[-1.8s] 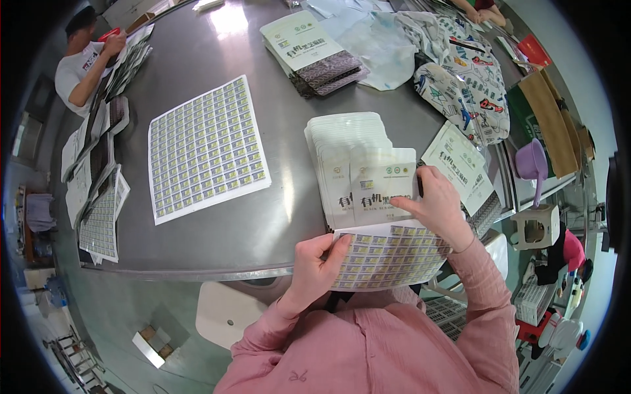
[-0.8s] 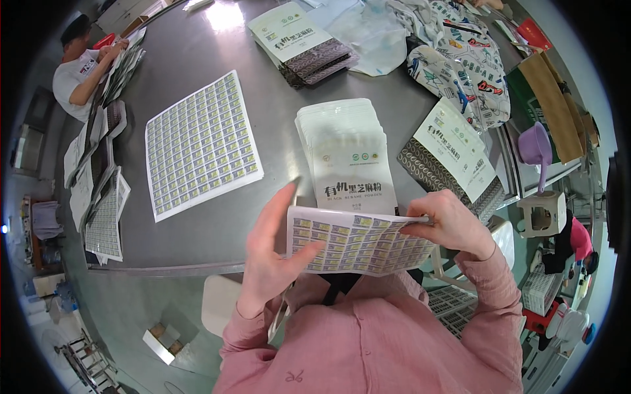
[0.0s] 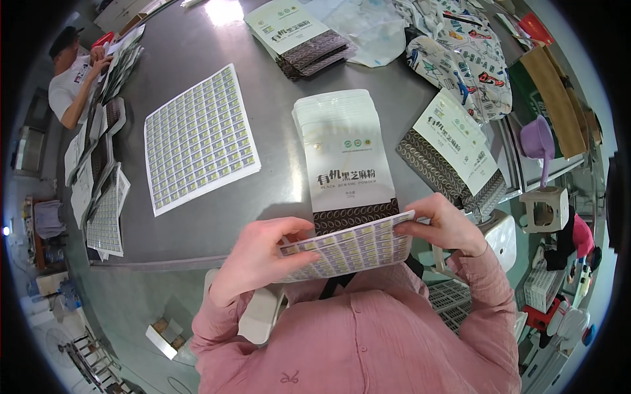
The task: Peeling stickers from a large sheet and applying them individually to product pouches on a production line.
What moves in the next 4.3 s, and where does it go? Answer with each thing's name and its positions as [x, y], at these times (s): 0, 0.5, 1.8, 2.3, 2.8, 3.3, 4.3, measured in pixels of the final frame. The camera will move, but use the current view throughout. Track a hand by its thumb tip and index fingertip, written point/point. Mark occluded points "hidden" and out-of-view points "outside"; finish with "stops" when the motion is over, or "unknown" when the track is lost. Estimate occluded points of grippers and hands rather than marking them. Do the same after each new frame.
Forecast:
sticker sheet: [350, 248] [335, 252] [354, 249] [368, 250] [370, 249] [359, 243] [358, 244]
white and brown pouch: [348, 175] [348, 175] [348, 175] [354, 177] [354, 180] [470, 165] [470, 165]
small sticker: hidden hidden [331, 164] [334, 163] [331, 164] [455, 158] [455, 158]
left hand: [310, 250]/[311, 231] [316, 243]/[313, 239] [343, 243]/[333, 240] [352, 248]/[344, 246] [352, 252]/[345, 249] [345, 233]/[341, 231] [346, 235]/[337, 234]
right hand: [398, 231]/[394, 224] [384, 215]/[380, 192] [333, 162]/[344, 157] [377, 182]/[394, 156] [382, 176]/[394, 158] [402, 219]/[403, 199] [332, 163]/[339, 165]

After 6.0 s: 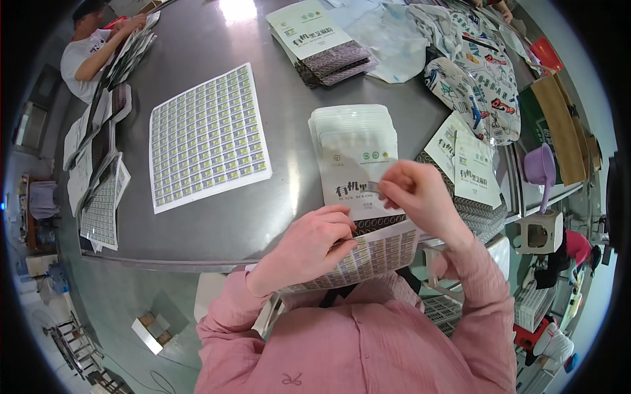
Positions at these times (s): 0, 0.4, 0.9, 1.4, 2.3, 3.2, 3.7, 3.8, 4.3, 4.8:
white and brown pouch: [359, 180] [359, 180] [362, 185] [454, 174] [468, 174] [468, 174] hidden hidden hidden hidden
white and brown pouch: hidden hidden hidden [359, 182] [359, 182] [363, 183] [431, 169] [455, 174] [473, 174] [473, 174]
small sticker: [373, 186] [340, 173] [342, 175] [437, 160] [453, 166] [453, 166] hidden hidden hidden hidden
small sticker: hidden hidden hidden hidden [344, 168] [342, 171] [408, 150] [439, 159] [458, 170] [458, 170]
left hand: [350, 243]/[342, 241] [353, 248]/[342, 245] [351, 248]/[342, 247] [350, 245]/[342, 243] [347, 242]/[345, 235] [344, 243]/[342, 239] [343, 246]/[345, 238] [348, 244]/[354, 233] [342, 234]/[344, 227] [342, 234]/[341, 229]
right hand: [379, 193]/[380, 191] [343, 172]/[347, 175] [389, 187]/[405, 162] [477, 160]/[488, 146] [348, 165]/[350, 168] [388, 187]/[404, 165] [463, 169]/[469, 157] [474, 166]/[486, 145] [386, 225]/[385, 208] [365, 177]/[367, 180]

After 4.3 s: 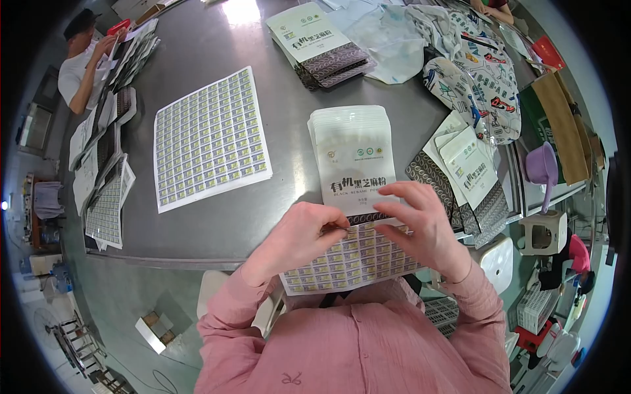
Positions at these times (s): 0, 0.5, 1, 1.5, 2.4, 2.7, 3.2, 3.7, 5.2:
sticker sheet: [353, 260] [354, 260] [353, 260] [356, 261] [364, 260] [366, 263] [369, 249] [371, 243] [372, 250]
white and brown pouch: [357, 177] [357, 177] [357, 177] [358, 179] [368, 177] [369, 177] [463, 173] stops
small sticker: hidden [355, 178] [337, 172] [337, 170] [345, 166] [346, 168] [445, 157] stops
left hand: [341, 233]/[343, 226] [342, 233]/[341, 228] [343, 233]/[341, 228] [342, 235]/[342, 230] [362, 229]/[358, 227] [365, 231]/[361, 230] [363, 216]/[365, 209] [348, 215]/[348, 209] [350, 220]/[350, 214]
right hand: [385, 224]/[383, 207] [364, 177]/[366, 180] [344, 169]/[347, 173] [381, 182]/[400, 150] [385, 183]/[405, 157] [391, 178]/[405, 163] [403, 221]/[405, 201] [385, 213]/[388, 205] [394, 181]/[406, 164]

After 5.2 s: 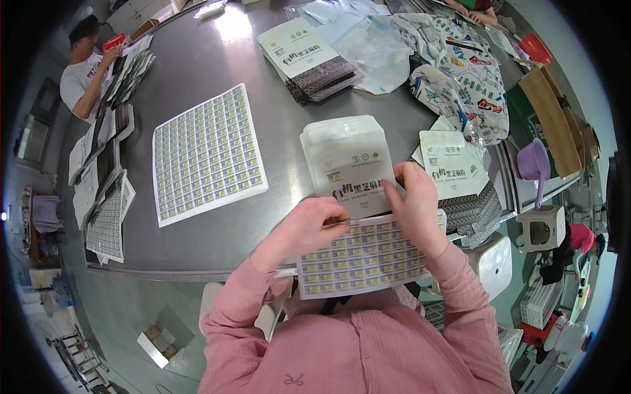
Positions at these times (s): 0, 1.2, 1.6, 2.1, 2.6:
white and brown pouch: [357, 183] [453, 174] [453, 174] [453, 174] hidden
white and brown pouch: hidden [354, 191] [354, 191] [359, 185] [439, 159]
small sticker: [334, 176] [438, 169] [438, 169] [438, 169] hidden
small sticker: hidden [337, 177] [335, 178] [337, 177] [430, 130]
left hand: [344, 229]/[343, 223] [341, 225]/[350, 213] [340, 226]/[349, 215] [342, 226]/[349, 215] [329, 246]/[338, 235]
right hand: [385, 188]/[395, 172] [343, 176]/[346, 176] [340, 178]/[344, 177] [377, 195]/[392, 169] [459, 168]/[459, 157]

